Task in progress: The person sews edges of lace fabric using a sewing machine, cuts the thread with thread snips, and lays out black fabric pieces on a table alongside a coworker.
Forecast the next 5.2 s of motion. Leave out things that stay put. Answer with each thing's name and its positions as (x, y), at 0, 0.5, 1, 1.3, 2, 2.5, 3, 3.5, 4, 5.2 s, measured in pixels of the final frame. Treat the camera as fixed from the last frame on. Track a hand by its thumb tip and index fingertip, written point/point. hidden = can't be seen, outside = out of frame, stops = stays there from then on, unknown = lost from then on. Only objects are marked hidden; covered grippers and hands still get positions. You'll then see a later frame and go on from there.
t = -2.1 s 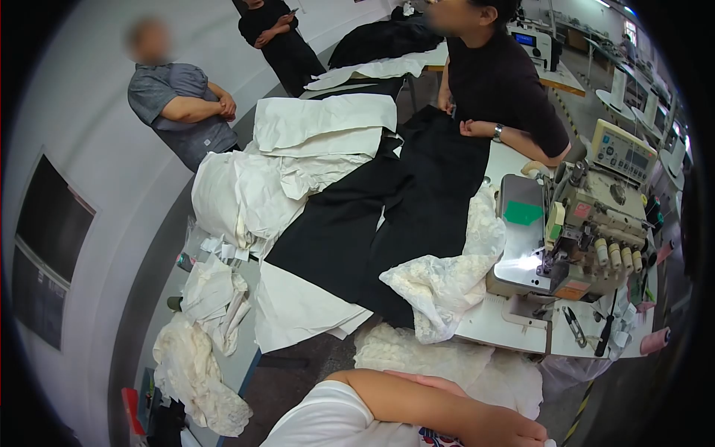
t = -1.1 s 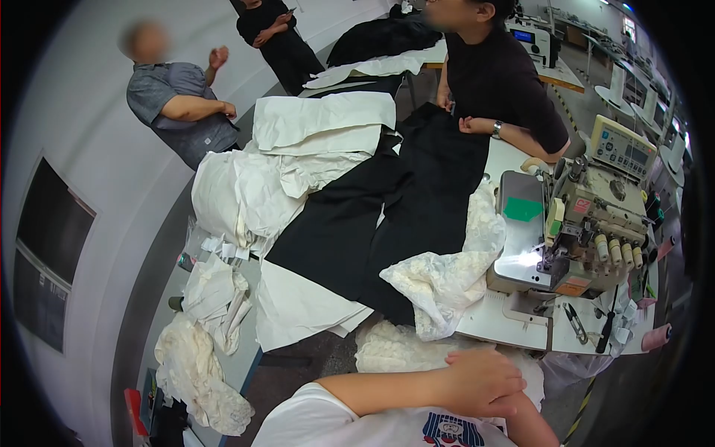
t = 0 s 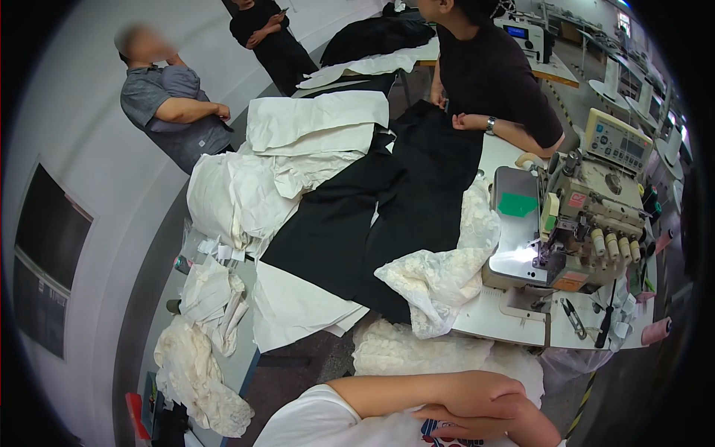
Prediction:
left hand: (513, 414)/(517, 402) (517, 417)/(518, 399) (511, 410)/(538, 359) (518, 416)/(546, 369) (511, 414)/(541, 365) (511, 442)/(527, 416) (518, 418)/(546, 373) (515, 428)/(545, 386) (501, 441)/(516, 418) (495, 446)/(509, 423)
right hand: (433, 394)/(421, 381) (441, 391)/(435, 372) (498, 402)/(486, 387) (466, 395)/(452, 372) (430, 402)/(416, 378) (440, 404)/(426, 381) (443, 413)/(429, 384) (445, 406)/(438, 375) (434, 418)/(421, 391) (445, 407)/(426, 393)

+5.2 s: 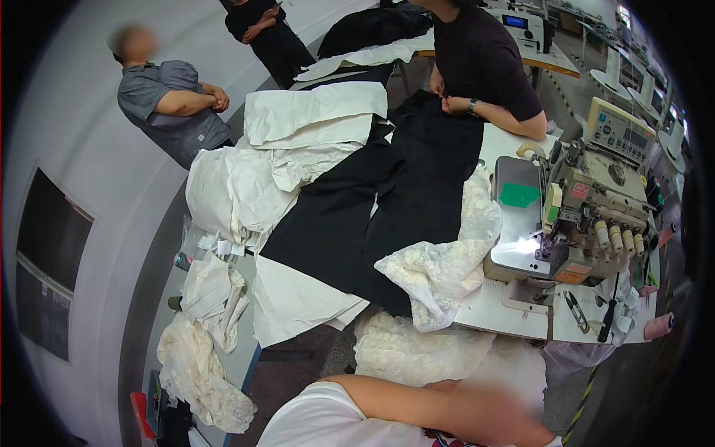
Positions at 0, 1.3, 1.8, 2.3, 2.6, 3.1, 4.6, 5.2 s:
left hand: (497, 443)/(511, 419) (501, 428)/(525, 393) (509, 393)/(530, 359) (501, 392)/(497, 367) (499, 391)/(503, 364) (502, 386)/(526, 360) (500, 372)/(515, 349) (497, 372)/(509, 354)
right hand: (446, 402)/(427, 388) (474, 393)/(461, 385) (485, 398)/(471, 390) (492, 391)/(485, 381) (505, 388)/(499, 367) (495, 405)/(483, 379) (485, 396)/(484, 373) (485, 394)/(484, 371)

